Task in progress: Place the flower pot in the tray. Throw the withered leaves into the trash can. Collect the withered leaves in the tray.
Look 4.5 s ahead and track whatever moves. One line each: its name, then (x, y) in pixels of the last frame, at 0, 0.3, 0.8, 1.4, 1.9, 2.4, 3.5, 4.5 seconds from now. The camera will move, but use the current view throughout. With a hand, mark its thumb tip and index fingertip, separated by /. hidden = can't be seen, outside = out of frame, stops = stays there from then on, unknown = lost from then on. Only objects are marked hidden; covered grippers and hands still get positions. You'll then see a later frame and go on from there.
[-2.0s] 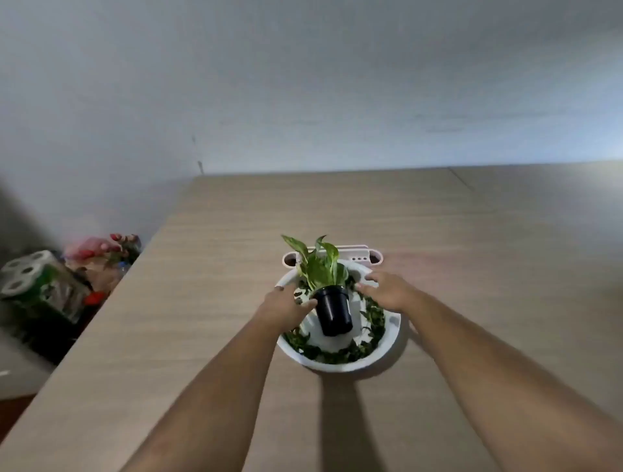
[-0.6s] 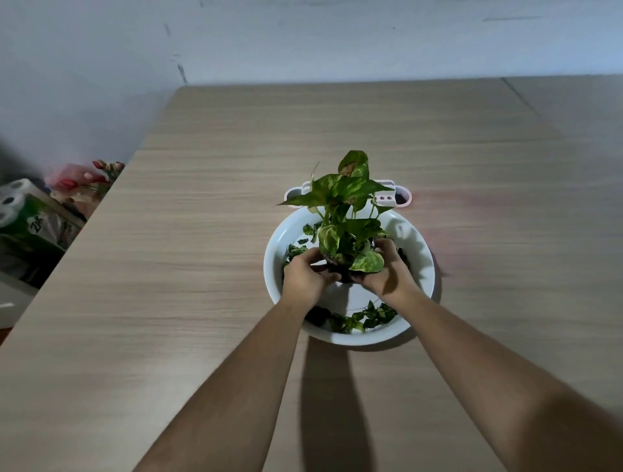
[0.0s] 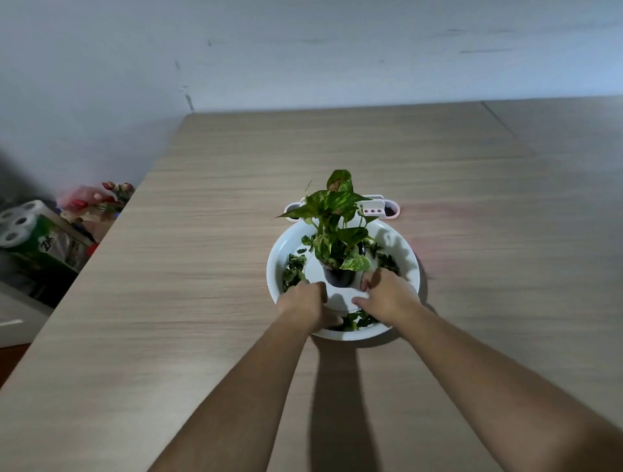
bunch of withered leaves: (358, 319) (354, 318) (359, 303) outside outside hidden hidden hidden
bunch of withered leaves: (329, 320) (331, 320) (326, 303) outside outside hidden hidden hidden
few withered leaf scraps: hidden hidden hidden (431, 332) hidden hidden (390, 301) (385, 294)
left hand: (341, 318)/(324, 299) (325, 310)/(324, 304) (316, 303)/(327, 306) outside outside outside (334, 321)/(318, 299) (332, 318)/(343, 321)
right hand: (352, 296)/(363, 289) (354, 321)/(363, 301) (378, 293)/(371, 295) outside outside outside (388, 311)/(386, 302) (397, 292)/(384, 295)

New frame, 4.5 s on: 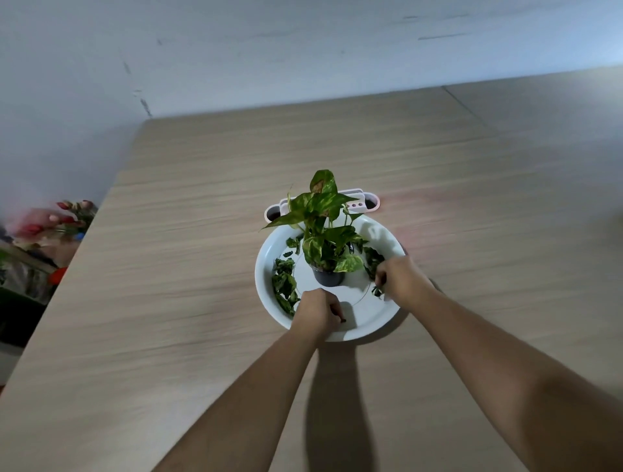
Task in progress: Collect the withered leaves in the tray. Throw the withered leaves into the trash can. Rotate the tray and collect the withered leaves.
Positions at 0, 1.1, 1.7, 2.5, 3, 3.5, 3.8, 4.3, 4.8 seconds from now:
few withered leaf scraps: (378, 289) outside hidden hidden hidden hidden hidden hidden hidden
left hand: (329, 320)/(339, 321) outside outside (600, 442)/(598, 422) (304, 348)/(307, 323) (314, 338)/(321, 328) (277, 320)/(292, 308) (316, 338)/(328, 316) (301, 334)/(316, 324)
right hand: (389, 284)/(377, 289) outside outside outside (381, 346)/(373, 326) (389, 318)/(374, 315) (344, 347)/(327, 320) (385, 322)/(369, 294) (394, 322)/(373, 321)

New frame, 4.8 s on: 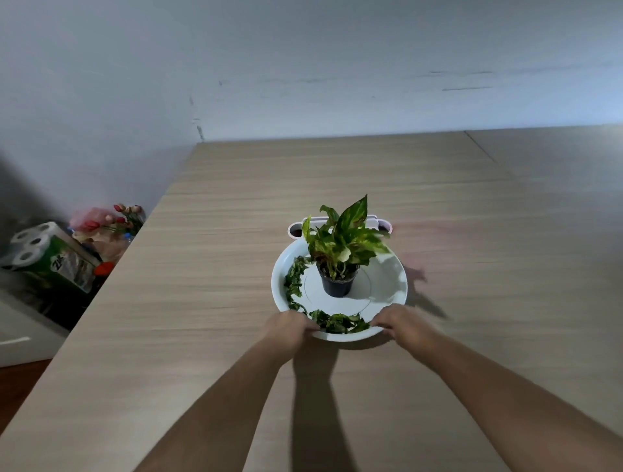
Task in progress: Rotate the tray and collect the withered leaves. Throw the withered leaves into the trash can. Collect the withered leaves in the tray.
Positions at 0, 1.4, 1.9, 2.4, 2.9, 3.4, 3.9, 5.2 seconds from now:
bunch of withered leaves: (337, 323) (335, 311) (387, 317) outside outside hidden hidden hidden
few withered leaf scraps: (359, 323) (365, 301) (429, 315) outside outside hidden hidden hidden
few withered leaf scraps: hidden hidden (303, 311) (303, 311) (303, 311) (303, 311) (303, 311) (319, 314)
few withered leaf scraps: hidden hidden hidden (342, 318) (342, 318) (342, 318) (342, 318) (355, 319)
left hand: (307, 331)/(321, 326) (320, 307)/(327, 306) (386, 319)/(387, 318) outside outside outside (438, 416)/(431, 407) (310, 311)/(319, 312)
right hand: (391, 334)/(373, 331) (369, 300)/(360, 304) (432, 324)/(423, 323) outside outside outside (534, 443)/(520, 439) (369, 316)/(356, 317)

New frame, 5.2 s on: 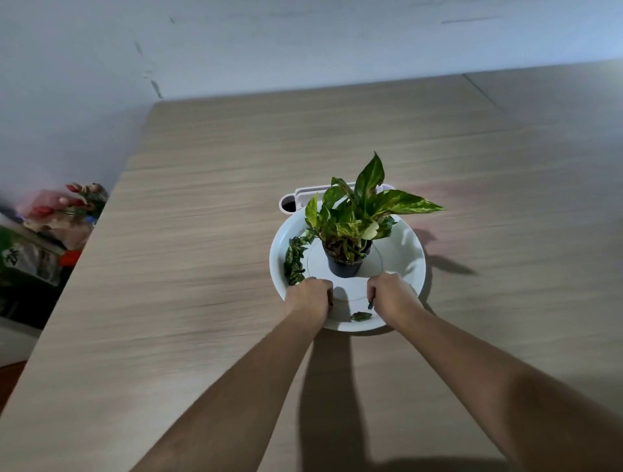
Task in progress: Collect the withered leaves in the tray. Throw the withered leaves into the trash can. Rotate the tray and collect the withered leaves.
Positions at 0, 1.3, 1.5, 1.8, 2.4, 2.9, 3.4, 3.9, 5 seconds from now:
green plant in black pot: (349, 230) (349, 230) (349, 230) (349, 230) (349, 230) (349, 230) (349, 230) (349, 230) (361, 231)
few withered leaf scraps: (329, 302) (339, 297) (415, 319) outside hidden hidden hidden hidden hidden
few withered leaf scraps: (370, 305) (402, 279) (466, 302) outside outside hidden hidden hidden hidden
left hand: (318, 299)/(328, 299) (335, 296)/(340, 293) (409, 316)/(417, 315) outside outside outside outside (356, 356)/(356, 346) (304, 312)/(314, 299)
right hand: (386, 299)/(371, 301) (409, 285)/(401, 283) (471, 309)/(464, 308) outside outside outside outside (447, 363)/(433, 361) (391, 330)/(371, 315)

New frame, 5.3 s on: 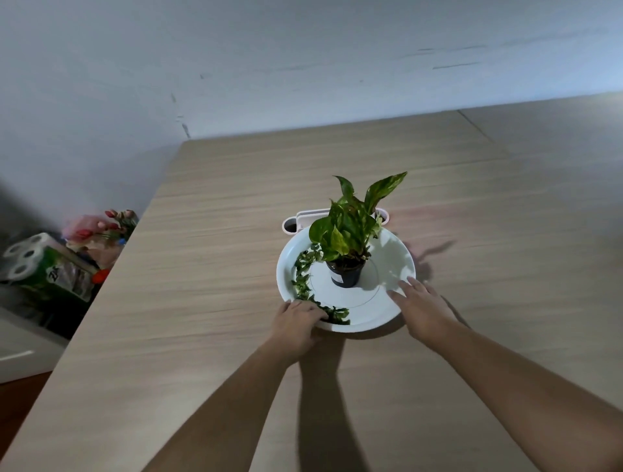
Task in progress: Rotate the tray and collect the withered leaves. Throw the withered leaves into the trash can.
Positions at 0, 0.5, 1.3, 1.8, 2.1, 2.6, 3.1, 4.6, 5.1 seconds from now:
bunch of withered leaves: (336, 315) (336, 315) (336, 315) (371, 309) (374, 306) (380, 290) (564, 349) outside hidden
few withered leaf scraps: hidden (322, 303) (322, 303) (358, 289) (365, 281) (331, 289) outside hidden hidden
left hand: (317, 330)/(327, 311) (304, 319)/(314, 310) (323, 330)/(334, 322) (350, 320)/(341, 305) (342, 319)/(345, 317) (334, 303)/(342, 304) (472, 331)/(478, 332) outside (382, 362)/(388, 362)
right hand: (412, 309)/(387, 282) (397, 319)/(371, 313) (416, 316)/(393, 318) (365, 313)/(378, 301) (384, 310)/(376, 308) (389, 285)/(379, 286) (545, 336)/(534, 331) outside (461, 362)/(451, 360)

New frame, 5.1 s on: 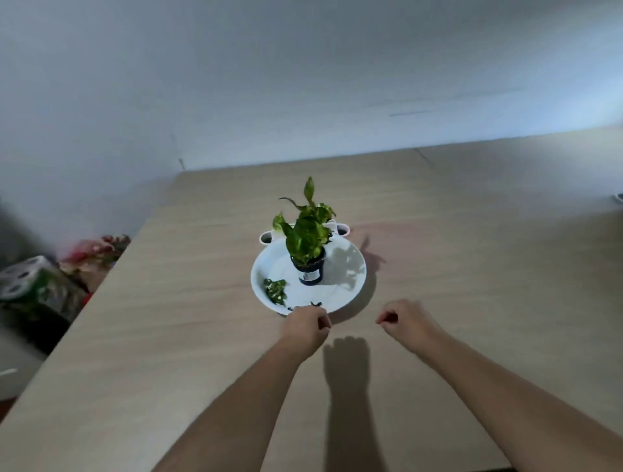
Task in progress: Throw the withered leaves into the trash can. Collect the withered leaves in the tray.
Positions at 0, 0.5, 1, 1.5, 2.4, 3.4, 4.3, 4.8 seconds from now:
bunch of withered leaves: (275, 290) (275, 290) (275, 290) (290, 305) (273, 289) (253, 283) (498, 373) outside
few withered leaf scraps: (316, 304) (316, 304) (316, 304) (326, 297) (298, 308) (298, 299) (575, 435) outside
left hand: (324, 327)/(329, 328) (270, 308)/(276, 302) (282, 309)/(275, 304) (284, 302)/(290, 293) (269, 292)/(274, 291) (247, 287)/(254, 286) (486, 375)/(492, 375) outside
right hand: (385, 325)/(378, 325) (331, 317)/(321, 314) (350, 306)/(334, 307) (335, 302)/(332, 302) (312, 308)/(306, 313) (307, 296)/(297, 301) (577, 440)/(560, 429) outside

